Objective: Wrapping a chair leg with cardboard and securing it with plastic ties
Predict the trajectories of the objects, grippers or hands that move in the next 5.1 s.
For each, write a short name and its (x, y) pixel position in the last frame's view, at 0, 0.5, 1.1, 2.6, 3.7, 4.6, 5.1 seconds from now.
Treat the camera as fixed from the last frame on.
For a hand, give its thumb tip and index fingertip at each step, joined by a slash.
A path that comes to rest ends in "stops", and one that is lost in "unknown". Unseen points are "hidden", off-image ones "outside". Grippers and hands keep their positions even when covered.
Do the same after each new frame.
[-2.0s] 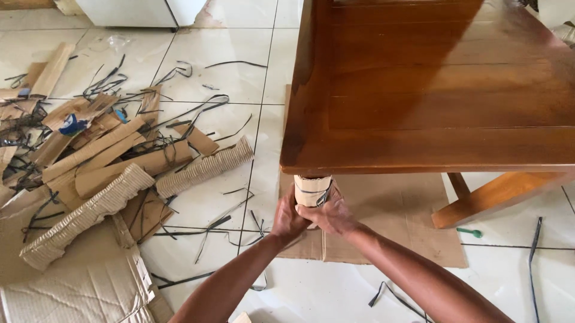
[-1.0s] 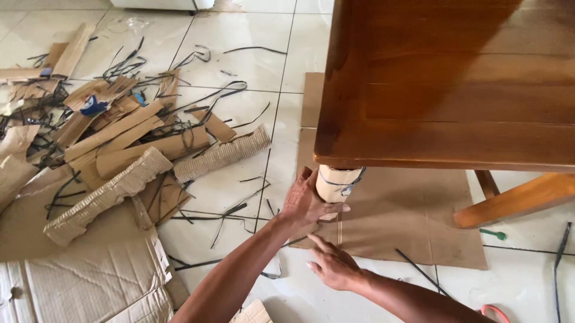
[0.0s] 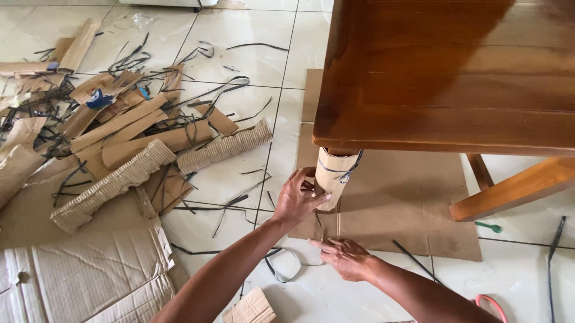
long black plastic tie: (322, 251) (323, 252) (328, 257) (325, 280) (340, 240) (351, 261) (357, 274)
left hand: (327, 198)/(318, 171) (326, 199)/(313, 179) (321, 206)/(311, 185) (309, 220)/(308, 225) (313, 197)/(314, 206) (286, 197)/(289, 200) (277, 201)/(281, 201)
right hand: (338, 257)/(327, 258) (332, 266)/(325, 261) (333, 268)/(330, 267) (336, 233)/(333, 222) (352, 206)/(350, 209) (364, 232)/(348, 210) (366, 236)/(357, 222)

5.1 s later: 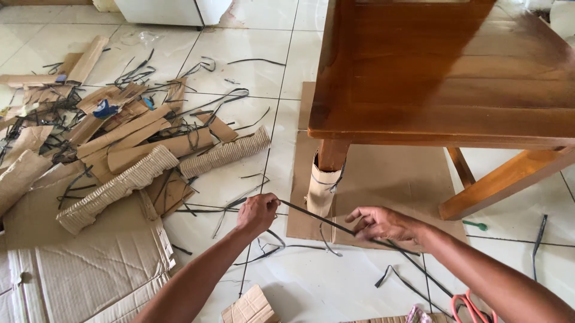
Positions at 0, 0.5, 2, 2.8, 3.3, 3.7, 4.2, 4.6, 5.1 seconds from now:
cardboard sleeve tied with black string: (323, 189) (323, 189) (327, 174) (327, 165) (324, 173) (324, 174) (320, 174) (326, 175) (325, 177)
long black plastic tie: (337, 225) (347, 230) (356, 245) (337, 239) (337, 235) (340, 234) (356, 225) (348, 224) (347, 218)
left hand: (275, 204)/(279, 205) (335, 221)/(334, 206) (341, 185)/(318, 164) (348, 179)/(327, 154) (337, 187)/(307, 161) (341, 189)/(319, 172) (343, 193)/(322, 173) (328, 184)/(319, 170) (306, 171)/(315, 174)
right hand: (358, 236)/(350, 224) (343, 227)/(332, 223) (350, 200)/(340, 190) (318, 198)/(326, 183) (320, 189)/(312, 185) (317, 196)/(319, 169) (348, 180)/(349, 177) (332, 188)/(330, 187) (334, 181)/(333, 184)

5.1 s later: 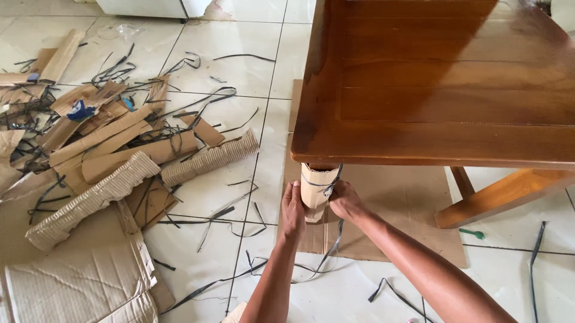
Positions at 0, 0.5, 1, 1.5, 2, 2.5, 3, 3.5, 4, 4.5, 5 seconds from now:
long black plastic tie: (341, 229) (333, 221) (337, 233) (328, 232) (320, 222) (323, 225) (323, 222) (319, 231) (315, 229) (315, 226) (320, 228)
left hand: (296, 182)/(306, 185) (300, 178)/(305, 177) (291, 186)/(300, 185) (284, 197)/(295, 189) (293, 213)/(301, 205) (312, 224)/(323, 220) (312, 218)/(321, 221) (308, 228)/(321, 229) (313, 236)/(321, 238) (313, 227)/(322, 230) (315, 221)/(320, 227)
right hand: (327, 190)/(326, 192) (324, 175)/(320, 183) (325, 193)/(326, 189) (329, 220)/(327, 217) (327, 212)/(329, 214) (338, 248)/(331, 238) (331, 284)/(329, 281) (337, 252)/(345, 256) (312, 223)/(313, 227) (319, 227)/(323, 230) (333, 244)/(327, 237)

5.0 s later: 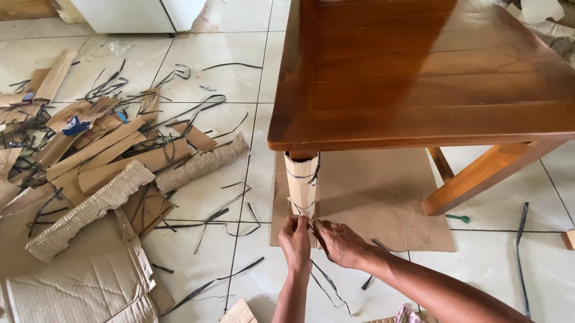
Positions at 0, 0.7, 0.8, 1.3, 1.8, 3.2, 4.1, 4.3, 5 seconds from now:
long black plastic tie: (308, 222) (306, 215) (305, 216) (307, 218) (304, 215) stops
left hand: (303, 215)/(309, 221) (301, 214)/(305, 218) (301, 214)/(306, 217) (301, 215)/(305, 219) (297, 216)/(302, 222) (304, 216)/(309, 216) (302, 217)/(306, 217) (301, 218)/(306, 218) (291, 212)/(302, 225)
right hand: (322, 236)/(316, 230) (316, 219)/(314, 216) (311, 218)/(307, 218) (313, 226)/(311, 225) (308, 215)/(304, 217) (301, 214)/(302, 218) (313, 204)/(310, 208) (313, 202)/(309, 206) (312, 204)/(318, 223)

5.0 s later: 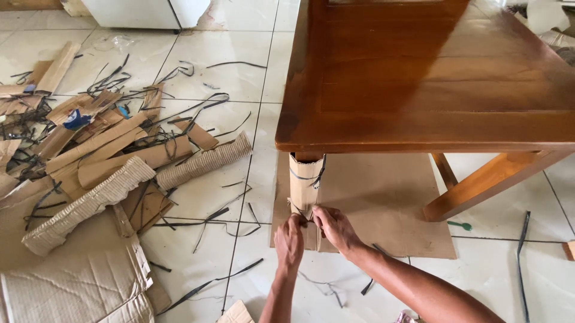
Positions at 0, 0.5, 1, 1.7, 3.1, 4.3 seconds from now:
left hand: (294, 215)/(305, 228) (286, 197)/(294, 208) (282, 184)/(287, 193) (280, 186)/(286, 195) (275, 193)/(281, 213) (305, 220)/(311, 217)
right hand: (316, 207)/(321, 227) (315, 193)/(324, 210) (331, 214)/(333, 211) (314, 210)/(312, 218) (317, 210)/(322, 215) (330, 219)/(327, 217)

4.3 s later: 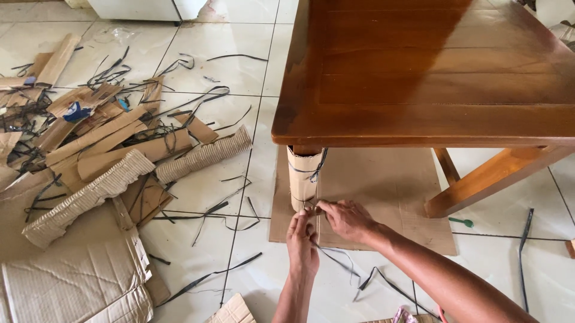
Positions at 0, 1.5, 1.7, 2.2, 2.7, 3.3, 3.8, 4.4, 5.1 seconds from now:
long black plastic tie: (309, 209) (311, 208) (311, 208) (301, 206) stops
left hand: (302, 213)/(308, 211) (317, 222)/(316, 215) (311, 224)/(308, 215) (319, 214)/(322, 211) (302, 219)/(305, 213) (301, 207)/(303, 204) (301, 209)/(303, 205) (300, 207)/(301, 206) (300, 211)/(297, 205)
right hand: (327, 213)/(325, 211) (312, 205)/(313, 207) (313, 206)/(315, 208) (303, 209)/(301, 208) (320, 212)/(311, 207) (305, 205)/(308, 210) (308, 203)/(309, 206) (310, 204)/(306, 205) (309, 209)/(307, 207)

